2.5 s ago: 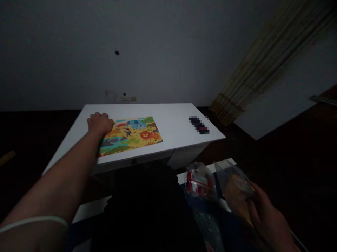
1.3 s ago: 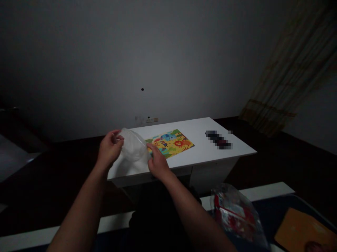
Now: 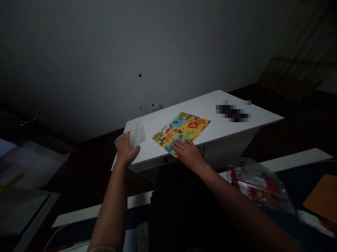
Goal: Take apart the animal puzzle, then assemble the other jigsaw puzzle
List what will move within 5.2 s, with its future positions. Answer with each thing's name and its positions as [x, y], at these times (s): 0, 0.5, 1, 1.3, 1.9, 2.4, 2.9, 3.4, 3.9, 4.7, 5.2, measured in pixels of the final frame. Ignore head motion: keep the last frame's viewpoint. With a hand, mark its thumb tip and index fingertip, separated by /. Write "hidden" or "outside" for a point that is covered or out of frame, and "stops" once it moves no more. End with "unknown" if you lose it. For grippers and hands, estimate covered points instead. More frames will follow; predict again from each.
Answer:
stack of puzzle pieces: hidden hidden hidden hidden hidden hidden hidden [176, 146] [164, 148] [157, 143] [158, 152]
stack of puzzle pieces: hidden hidden hidden hidden hidden hidden hidden [191, 136] [179, 141] stops
left hand: [138, 145]/[129, 133] [173, 154]/[169, 138] [173, 154]/[174, 143] [172, 152]/[174, 144] [177, 145]/[178, 137] [177, 151]/[178, 144] [180, 152]/[181, 141] [176, 147]/[177, 141] [165, 149]/[167, 140] [157, 146]/[160, 138] [157, 158]/[161, 147]
right hand: [180, 153]/[170, 147] [178, 144]/[173, 140] [185, 149]/[180, 142] [187, 150]/[180, 144] [187, 144]/[183, 140] [193, 143]/[186, 137] [193, 148]/[186, 141] [193, 138]/[190, 135] [185, 144]/[177, 137] [183, 149]/[177, 141] [183, 149]/[178, 142]

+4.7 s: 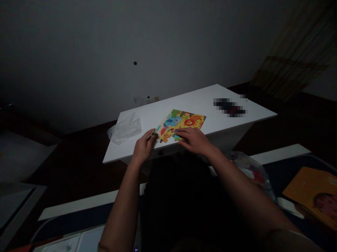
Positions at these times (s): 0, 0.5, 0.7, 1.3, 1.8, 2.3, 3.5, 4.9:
stack of puzzle pieces: [153, 135] [154, 144] [153, 144] [150, 137] [169, 142] [168, 142] [168, 141] [176, 131]
stack of puzzle pieces: [178, 136] [177, 137] [177, 137] [183, 124] [190, 132] [192, 133] [189, 132] [202, 120]
left hand: [154, 138]/[156, 131] [153, 150]/[158, 140] [151, 149]/[156, 140] [150, 140]/[149, 130] [169, 147]/[175, 138] [166, 145]/[172, 135] [168, 145]/[175, 137] [178, 135]/[182, 127]
right hand: [180, 142]/[175, 134] [180, 142]/[175, 135] [180, 142]/[175, 135] [185, 125]/[182, 122] [194, 137]/[188, 129] [197, 139]/[189, 131] [193, 139]/[185, 134] [203, 120]/[200, 117]

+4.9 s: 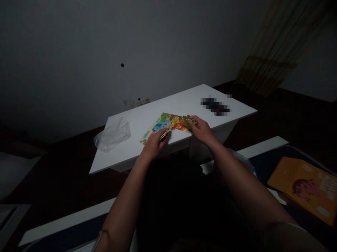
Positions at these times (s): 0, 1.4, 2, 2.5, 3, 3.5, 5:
animal jigsaw puzzle: [167, 125] [168, 125] [168, 127] [168, 125] [166, 127] [165, 129] [164, 131]
stack of puzzle pieces: [165, 134] [163, 139] [164, 147] [143, 143] [145, 148] [140, 151] [147, 147]
stack of puzzle pieces: [190, 121] [173, 137] [175, 143] [192, 124] [184, 129] [183, 131] [183, 139]
left hand: [166, 138]/[170, 130] [162, 142]/[166, 132] [163, 148]/[169, 139] [144, 147]/[148, 136] [144, 151]/[148, 140] [141, 154]/[146, 144] [146, 150]/[150, 138]
right hand: [190, 122]/[187, 119] [172, 142]/[167, 134] [178, 144]/[168, 138] [188, 126]/[185, 119] [182, 132]/[179, 125] [182, 133]/[179, 126] [185, 143]/[177, 135]

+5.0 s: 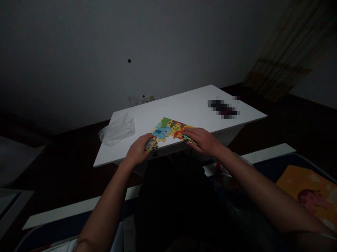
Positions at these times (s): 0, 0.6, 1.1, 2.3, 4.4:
stack of puzzle pieces: [152, 144] [152, 144] [150, 145] [148, 142] [159, 131]
stack of puzzle pieces: [189, 139] [191, 131] [192, 135] hidden hidden
left hand: [150, 148]/[155, 136] [150, 148]/[155, 136] [152, 148]/[154, 137] [149, 144]/[152, 134] [147, 130]/[152, 121]
right hand: [190, 144]/[183, 134] [191, 134]/[184, 128] [192, 138]/[185, 129] unknown

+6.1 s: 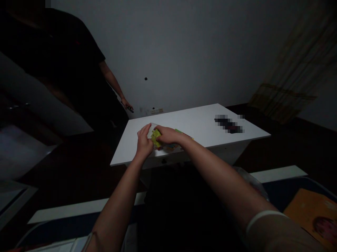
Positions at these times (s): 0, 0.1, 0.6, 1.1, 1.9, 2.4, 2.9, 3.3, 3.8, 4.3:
clear plastic bag: [154, 140] [155, 139] [155, 132] [154, 133] stops
stack of puzzle pieces: [156, 138] [157, 129] [155, 139] [152, 131] stops
stack of puzzle pieces: hidden hidden hidden hidden hidden hidden hidden [190, 135] [185, 145] [184, 144]
left hand: [150, 141]/[153, 124] [150, 141]/[153, 123] [152, 137]/[152, 120] [151, 136]/[152, 122] [183, 151]/[183, 144] [184, 152]/[184, 146] [177, 153]/[176, 144] [178, 151]/[178, 145] [180, 147]/[182, 144] [171, 142]/[173, 139]
right hand: [157, 137]/[154, 131] [157, 133]/[156, 123] [159, 137]/[155, 136] [158, 137]/[152, 136] [194, 150]/[191, 141] [197, 144]/[191, 138] [188, 151]/[182, 146] [194, 136]/[189, 131] [187, 148]/[180, 141] [188, 146]/[181, 141]

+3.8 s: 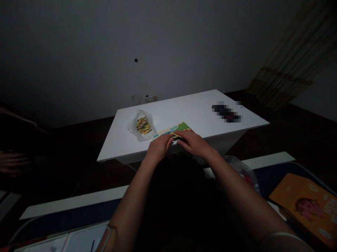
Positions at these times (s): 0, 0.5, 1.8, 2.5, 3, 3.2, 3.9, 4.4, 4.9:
animal jigsaw puzzle: [176, 131] [175, 133] [174, 135] [179, 136] [179, 135] [179, 137] [172, 138] [159, 130] [158, 130]
stack of puzzle pieces: [179, 138] [178, 137] [179, 141] [178, 147] [187, 139] [189, 141] [178, 136] [178, 141] [181, 132]
left hand: [173, 141]/[176, 136] [163, 136]/[166, 131] [160, 138]/[162, 131] [169, 140]/[173, 132] [171, 143]/[175, 134] [172, 147]/[174, 137] [164, 145]/[170, 138] [157, 131]/[159, 133] [157, 130]/[156, 135]
right hand: [181, 141]/[173, 134] [182, 139]/[174, 134] [182, 143]/[177, 141] [185, 150]/[177, 146] [190, 145]/[184, 135] [194, 145]/[186, 138] [181, 141]/[174, 133] [184, 145]/[175, 140] [184, 134]/[183, 129]

